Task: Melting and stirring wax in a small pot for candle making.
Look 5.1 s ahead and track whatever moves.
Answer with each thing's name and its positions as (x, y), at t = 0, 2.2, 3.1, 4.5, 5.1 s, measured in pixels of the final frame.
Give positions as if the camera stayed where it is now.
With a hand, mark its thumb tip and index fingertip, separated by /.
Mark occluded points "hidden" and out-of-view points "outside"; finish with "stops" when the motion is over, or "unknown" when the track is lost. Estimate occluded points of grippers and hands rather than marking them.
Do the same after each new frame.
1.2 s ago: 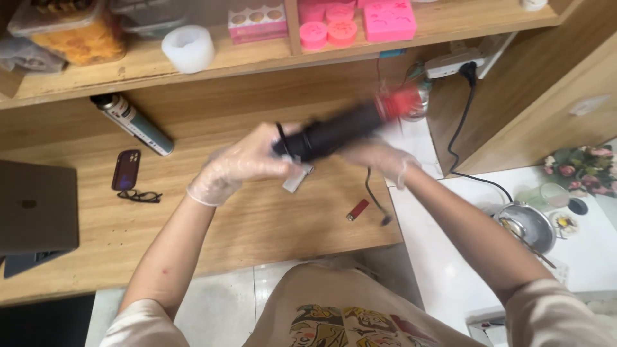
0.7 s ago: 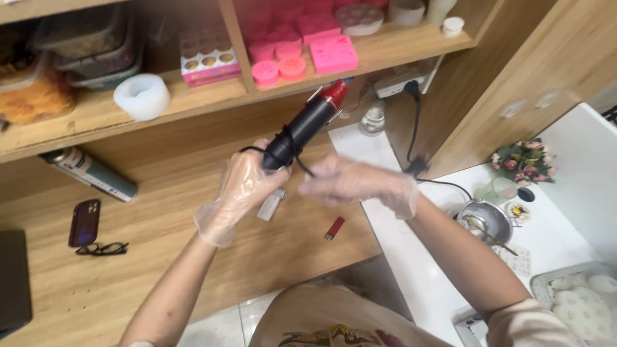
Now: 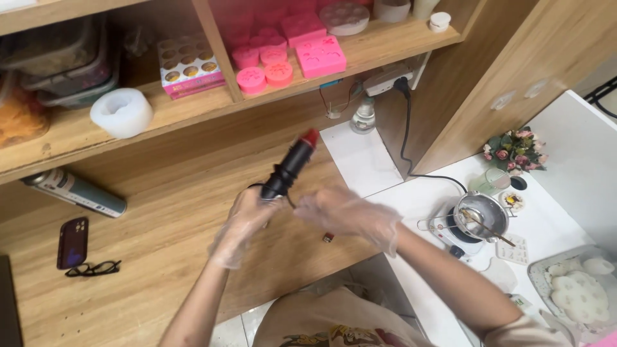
black and red heat gun: (289, 168) (314, 161) stops
red lighter: (329, 236) (329, 236) hidden (275, 308) (248, 315)
right hand: (301, 212)/(306, 207) (318, 142)/(331, 137) (375, 274)/(376, 271) (275, 303)/(281, 293) (329, 326)/(328, 325)

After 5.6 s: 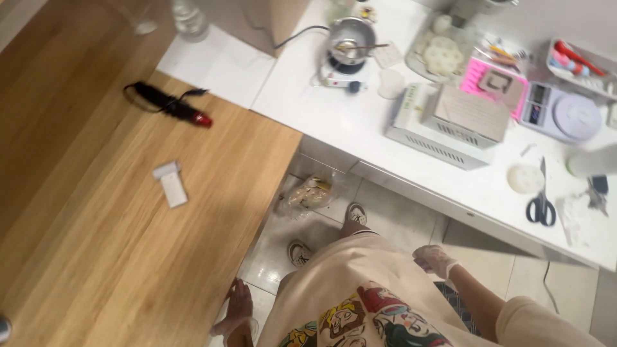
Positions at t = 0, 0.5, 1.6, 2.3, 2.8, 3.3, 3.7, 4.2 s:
black woven stool: (455, 307) (473, 333) outside outside hidden hidden hidden hidden
right hand: (417, 260)/(414, 258) (465, 319)/(464, 322) (516, 340)/outside outside (582, 280)/(589, 281) (594, 219)/(594, 221) (594, 221)/(590, 221) outside

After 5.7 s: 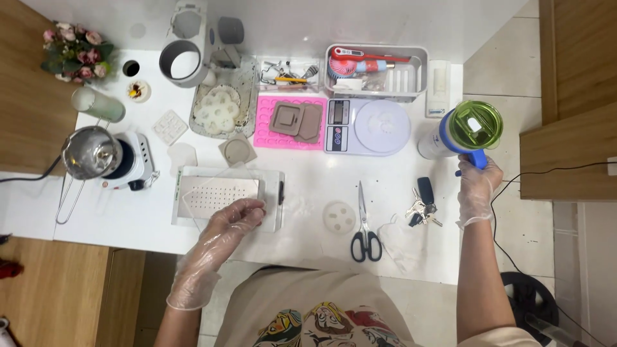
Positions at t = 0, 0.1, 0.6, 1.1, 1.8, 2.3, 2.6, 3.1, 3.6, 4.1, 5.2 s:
tumbler with green lid and blue handle: (461, 132) (462, 130) (467, 122) (473, 129) (473, 129) (473, 129) (473, 129) (473, 129) (473, 129) (473, 129) hidden
left hand: (262, 212)/(264, 208) (264, 215)/(266, 210) (254, 230)/(255, 224) (202, 238)/(202, 239) (149, 243)/(154, 243) (167, 188)/(190, 184) (165, 193)/(175, 190) (21, 174)/(25, 167) outside (8, 292)/(19, 281) outside
right hand: (461, 156)/(466, 155) (459, 156)/(466, 155) (456, 172)/(467, 163) (384, 195)/(384, 187) (253, 164)/(247, 158) (222, 178)/(214, 170) (174, 200)/(167, 189) (144, 208)/(139, 195) (171, 222)/(169, 210) (172, 241)/(171, 231) (49, 184)/(76, 153)

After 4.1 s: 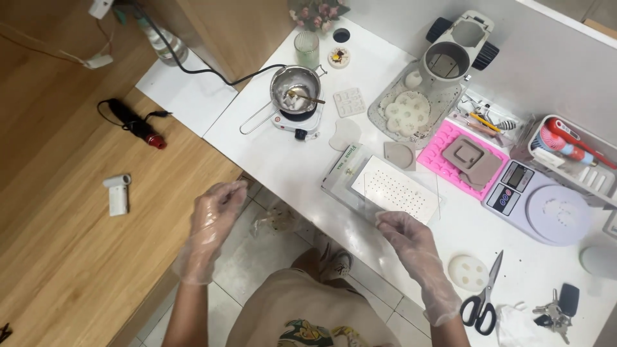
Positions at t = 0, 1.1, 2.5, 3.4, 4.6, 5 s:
small steel melting pot: (295, 91) (295, 91) (288, 95) (284, 91) stops
gold metal spoon: (307, 97) (307, 97) (301, 96) (299, 113) (293, 108) (293, 106)
left hand: (247, 194)/(248, 188) (221, 120)/(222, 115) (253, 127)/(253, 128) (253, 128)/(251, 131) (255, 125)/(247, 101) (258, 122)/(260, 104)
right hand: (383, 229)/(382, 219) (299, 117)/(327, 103) (302, 85)/(303, 87) (305, 99)/(301, 104) (288, 105)/(289, 103) (285, 100)/(287, 102)

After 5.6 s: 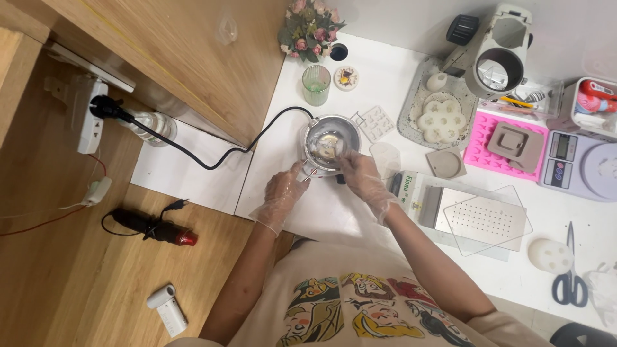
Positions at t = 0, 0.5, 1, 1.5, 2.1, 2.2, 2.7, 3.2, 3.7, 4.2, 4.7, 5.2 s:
gold metal spoon: (335, 151) (342, 144) (342, 156) (347, 132) (349, 132) (349, 133) (350, 141) (347, 141) (345, 153) (344, 159) (342, 162) (345, 165)
left hand: (309, 182)/(304, 161) (310, 183)/(303, 163) (314, 181)/(302, 166) (315, 184)/(306, 181) (313, 179)/(302, 176) (313, 179)/(302, 176) (311, 179)/(302, 175) (312, 179)/(302, 177) (310, 181)/(302, 178) (312, 184)/(305, 179) stops
right hand: (340, 160)/(339, 162) (354, 143)/(352, 143) (362, 158)/(360, 156) (366, 144)/(356, 137) (378, 148)/(366, 129) (380, 150)/(365, 130) (380, 163)/(371, 143) (374, 157)/(365, 145) (365, 166)/(368, 167) (367, 180)/(362, 181) (362, 182)/(357, 179) (365, 181)/(359, 174)

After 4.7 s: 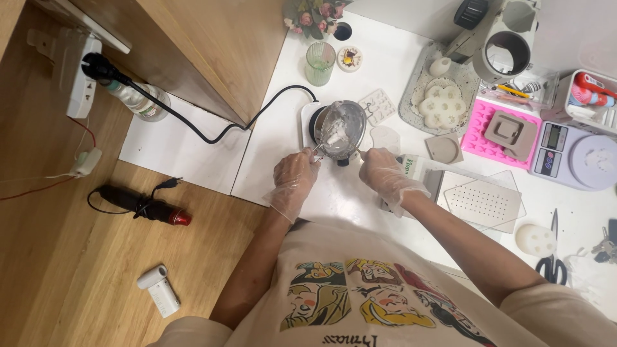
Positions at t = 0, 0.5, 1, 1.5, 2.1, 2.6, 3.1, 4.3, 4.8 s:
gold metal spoon: (349, 143) (350, 146) (353, 138) (345, 155) (341, 151) (350, 144) (352, 119) (352, 118) (347, 144)
left hand: (318, 164)/(311, 160) (318, 165)/(311, 161) (319, 166)/(311, 164) (319, 166)/(312, 164) (317, 168)/(308, 169) (318, 166)/(309, 171) (317, 168)/(306, 170) stops
right hand: (368, 164)/(363, 160) (371, 163)/(364, 156) (375, 149)/(375, 150) (369, 161)/(356, 157) (367, 162)/(353, 156) (366, 141)/(358, 137) (371, 122)/(362, 121) (372, 121)/(372, 121) (362, 141)/(359, 142)

